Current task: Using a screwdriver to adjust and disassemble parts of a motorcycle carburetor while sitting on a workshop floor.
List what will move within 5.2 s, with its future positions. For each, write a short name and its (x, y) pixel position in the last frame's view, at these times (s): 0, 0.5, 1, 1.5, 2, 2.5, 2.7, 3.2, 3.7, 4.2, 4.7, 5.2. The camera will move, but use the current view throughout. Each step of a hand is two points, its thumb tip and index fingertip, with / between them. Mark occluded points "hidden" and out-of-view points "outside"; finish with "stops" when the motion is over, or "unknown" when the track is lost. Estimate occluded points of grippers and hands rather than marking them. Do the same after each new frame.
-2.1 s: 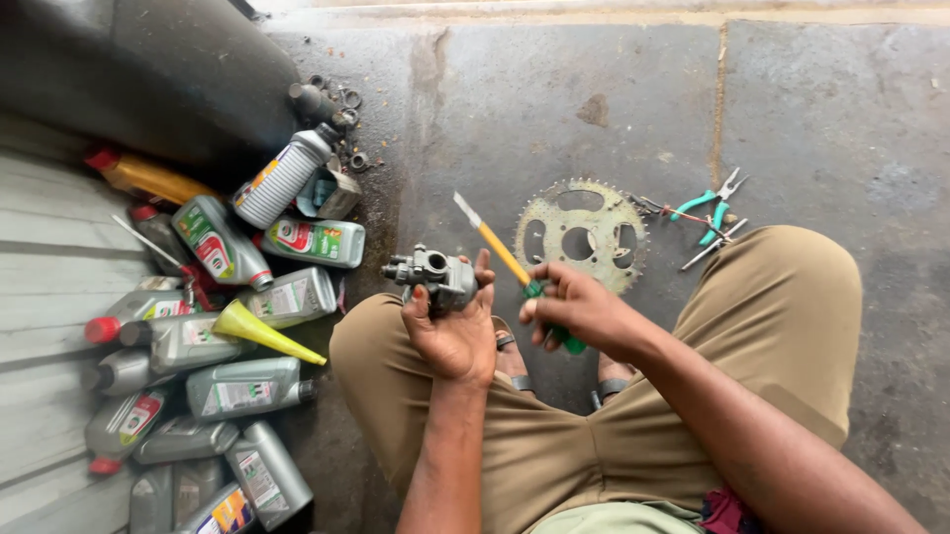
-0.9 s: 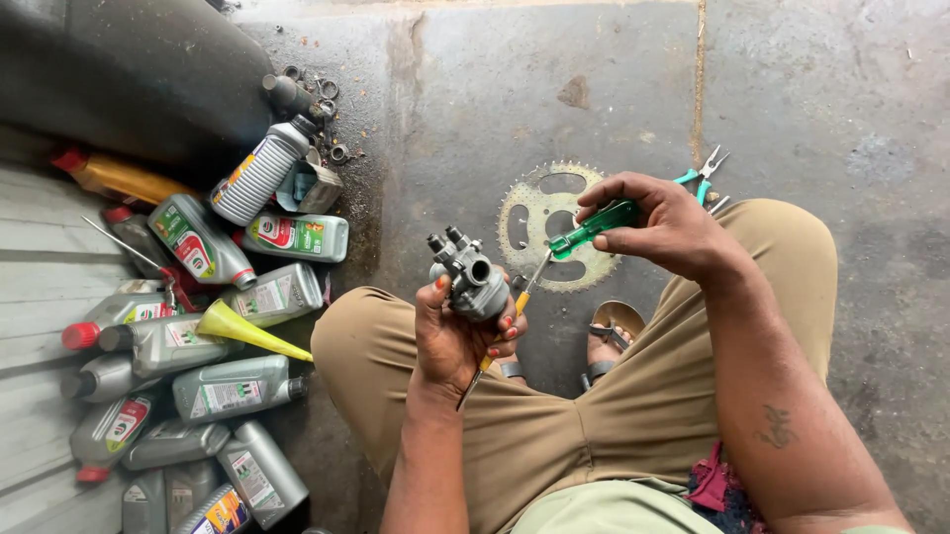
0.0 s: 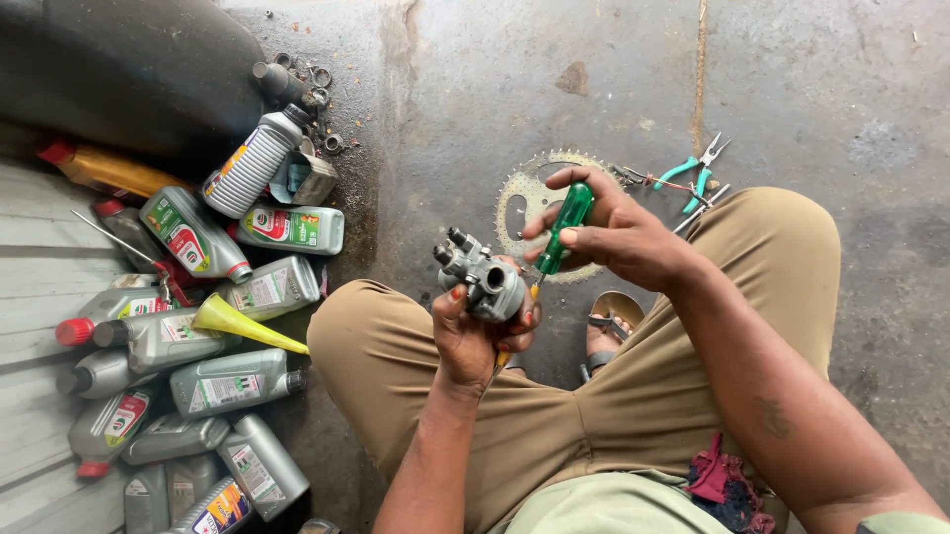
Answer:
grey metal carburetor: (487, 280) (471, 276) (479, 276) (440, 256) (437, 264) (431, 272) (430, 271) (425, 268) (441, 267) (444, 266) (456, 292) (452, 291)
screwdriver with green handle and yellow shaft: (534, 286) (526, 285) (528, 298) (632, 134) (579, 170) (554, 336) (556, 335) (552, 335) (549, 339) (554, 347) (553, 363) (556, 361)
left hand: (457, 285)/(512, 269) (435, 278)/(502, 266) (443, 275)/(514, 260) (436, 264)/(469, 260) (436, 269)/(463, 262) (409, 260)/(440, 282) (408, 260)/(442, 284) (399, 264)/(448, 276) (422, 260)/(457, 277) (422, 260)/(460, 280) (440, 286)/(475, 284) (439, 282)/(473, 291)
right hand: (560, 233)/(550, 183) (560, 222)/(553, 158) (549, 250)/(540, 190) (713, 136)/(723, 137) (655, 212)/(641, 204) (601, 372)/(594, 334) (607, 368)/(594, 335) (608, 363)/(590, 335) (589, 370)/(573, 336) (585, 376)/(568, 352) (584, 395)/(570, 357) (579, 391)/(570, 358)

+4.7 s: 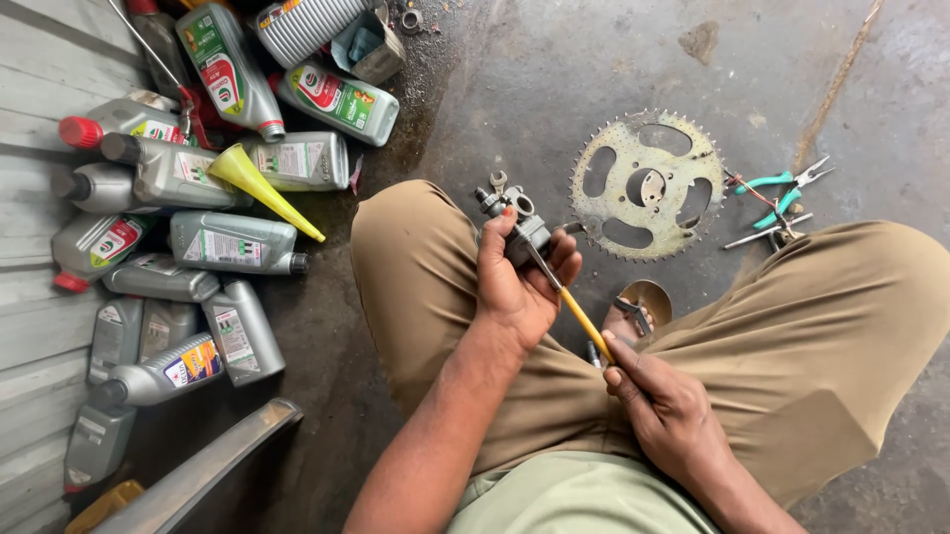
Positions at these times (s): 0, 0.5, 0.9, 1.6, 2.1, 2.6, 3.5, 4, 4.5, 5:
grey metal carburetor: (518, 225) (512, 223) (514, 220) (511, 225) (513, 219) (498, 202) (570, 236) (582, 241) (583, 237) (589, 234)
screwdriver with green handle and yellow shaft: (591, 332) (595, 331) (594, 332) (588, 320) (596, 324) (617, 314) (672, 273) (649, 290) (669, 277) (676, 268)
left hand: (505, 213)/(541, 224) (502, 209)/(534, 230) (506, 204)/(531, 226) (503, 199)/(530, 223) (506, 199)/(531, 223) (523, 210)/(539, 206) (578, 255)/(564, 211) (590, 259)/(576, 216) (589, 252)/(576, 217) (536, 233)/(589, 229)
right hand: (612, 373)/(611, 332) (610, 368)/(611, 332) (617, 361)/(605, 327) (598, 348)/(595, 306) (613, 343)/(598, 313) (634, 342)/(612, 331) (607, 273)/(628, 263) (611, 268)/(624, 261) (617, 269)/(625, 260) (630, 265)/(631, 248)

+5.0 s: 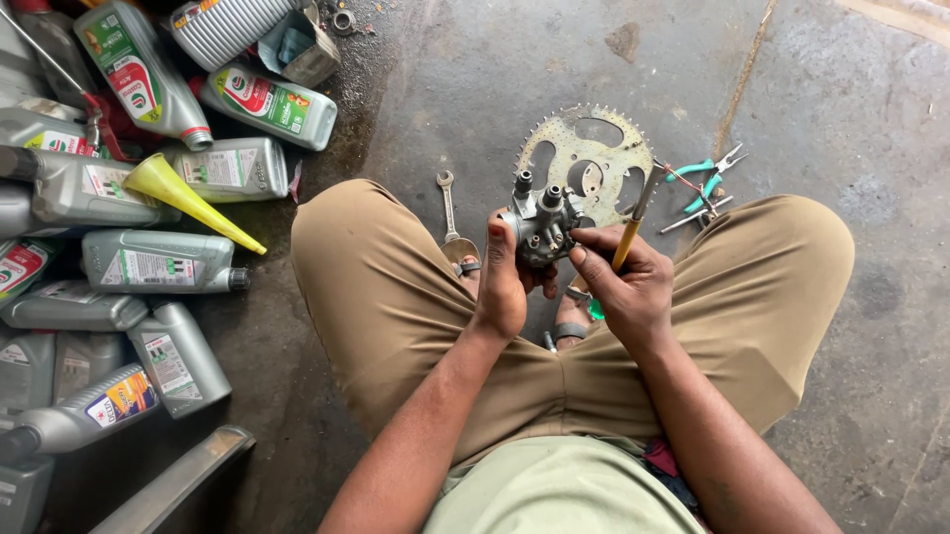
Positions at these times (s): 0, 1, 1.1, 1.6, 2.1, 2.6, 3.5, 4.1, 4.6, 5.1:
grey metal carburetor: (540, 224) (489, 219) (482, 227) (481, 290) (489, 294) (485, 300) (480, 302) (480, 303) (475, 302) (471, 302)
screwdriver with green handle and yellow shaft: (622, 252) (625, 255) (589, 298) (581, 412) (582, 413) (585, 420) (584, 418) (585, 417) (583, 418) (573, 414)
left hand: (490, 226)/(540, 220) (485, 205)/(514, 224) (468, 211)/(511, 227) (459, 283)/(511, 292) (464, 286)/(515, 293) (455, 294)/(510, 303) (459, 296)/(507, 304) (458, 297)/(504, 305) (451, 294)/(498, 304) (449, 295)/(497, 304)
right hand: (580, 253)/(580, 236) (619, 296)/(624, 241) (603, 358)/(599, 299) (617, 462)/(611, 412) (610, 466)/(606, 412) (621, 474)/(609, 424) (613, 472)/(601, 424) (611, 471)/(599, 426) (608, 471)/(597, 425) (602, 468)/(598, 420)

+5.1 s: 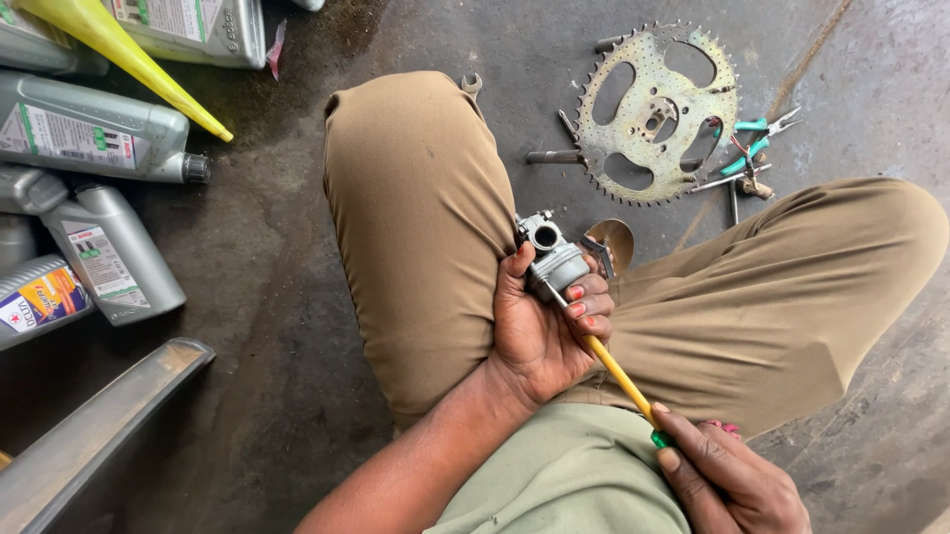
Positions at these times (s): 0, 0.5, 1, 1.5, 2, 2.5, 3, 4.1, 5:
grey metal carburetor: (551, 255) (574, 253) (699, 272) (672, 263) (612, 210) (588, 215) (588, 221) stops
screwdriver with green handle and yellow shaft: (635, 395) (676, 412) (781, 292) (725, 200) (675, 410) (640, 384) (615, 385) (616, 403) (618, 411)
left hand: (523, 242)/(584, 263) (579, 271)/(602, 253) (704, 296)/(691, 250) (712, 270)/(681, 208) (566, 155)/(631, 171) (545, 166)/(606, 179) (552, 185)/(597, 184) (540, 186)/(591, 178) (537, 190)/(588, 181)
right hand: (663, 456)/(667, 407) (700, 459)/(705, 410) (746, 358)/(765, 325) (687, 260)/(691, 234) (704, 469)/(709, 413) (667, 452)/(666, 394) (642, 462)/(637, 399) (650, 456)/(642, 410) (656, 438)/(617, 414)

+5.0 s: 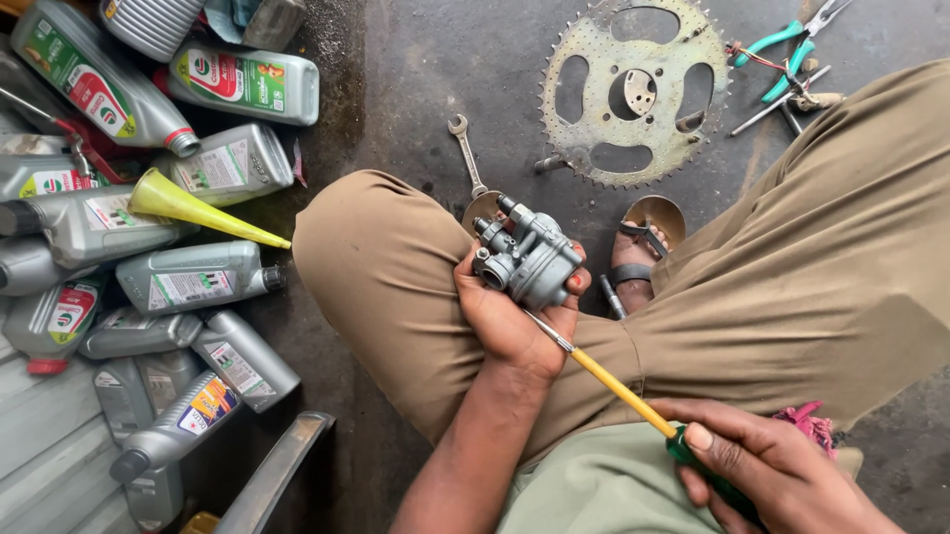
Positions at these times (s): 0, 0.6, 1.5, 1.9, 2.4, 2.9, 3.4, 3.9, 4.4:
grey metal carburetor: (527, 257) (534, 255) (642, 263) (628, 259) (594, 270) (577, 247) (531, 249) stops
screwdriver with green handle and yellow shaft: (650, 417) (653, 404) (697, 200) (684, 197) (643, 226) (717, 207) (641, 378) (636, 378) (642, 370)
left hand: (475, 242)/(515, 218) (476, 242)/(517, 215) (598, 288)/(624, 215) (651, 300)/(611, 215) (598, 276)/(587, 221) (556, 251)/(585, 211) (510, 254)/(536, 218) (507, 259)/(531, 224) (510, 256)/(534, 228)
right hand: (692, 442)/(655, 419) (693, 423)/(655, 401) (669, 284)/(681, 205) (659, 298)/(665, 197) (638, 306)/(631, 227) (691, 301)/(700, 210) (682, 430)/(667, 373) (679, 429)/(657, 374) (684, 422)/(667, 369)

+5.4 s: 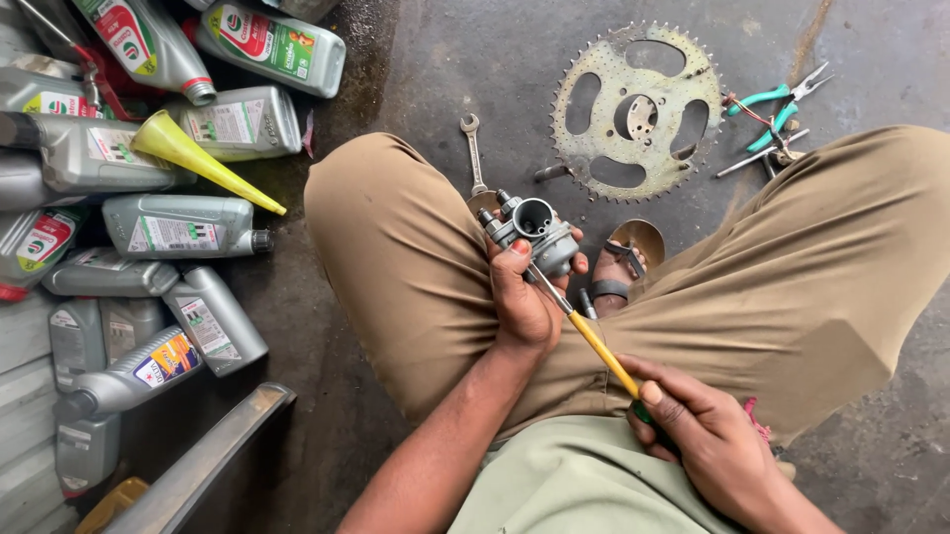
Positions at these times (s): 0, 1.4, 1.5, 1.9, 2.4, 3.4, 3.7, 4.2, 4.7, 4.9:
grey metal carburetor: (536, 237) (574, 226) (563, 222) (542, 225) (551, 223) (576, 214) (586, 219) (579, 212) (653, 218) (656, 218)
screwdriver with green handle and yellow shaft: (619, 372) (757, 253) (823, 230) (747, 138) (626, 113) (644, 115) stops
left hand: (521, 245)/(526, 213) (584, 263)/(547, 189) (578, 252)/(547, 193) (536, 237)/(540, 199) (534, 232)/(547, 207) (604, 252)/(538, 182) (614, 259)/(550, 187) (614, 248)/(546, 183) (612, 257)/(600, 207) (618, 257)/(609, 212)
right hand: (647, 392)/(618, 363) (745, 308)/(743, 237) (815, 282)/(821, 206) (713, 191)/(744, 122) (603, 172)/(610, 128) (625, 237)/(616, 223) (620, 237)/(613, 227) (638, 212)/(630, 199) (702, 180)/(636, 188) (706, 178)/(635, 183)

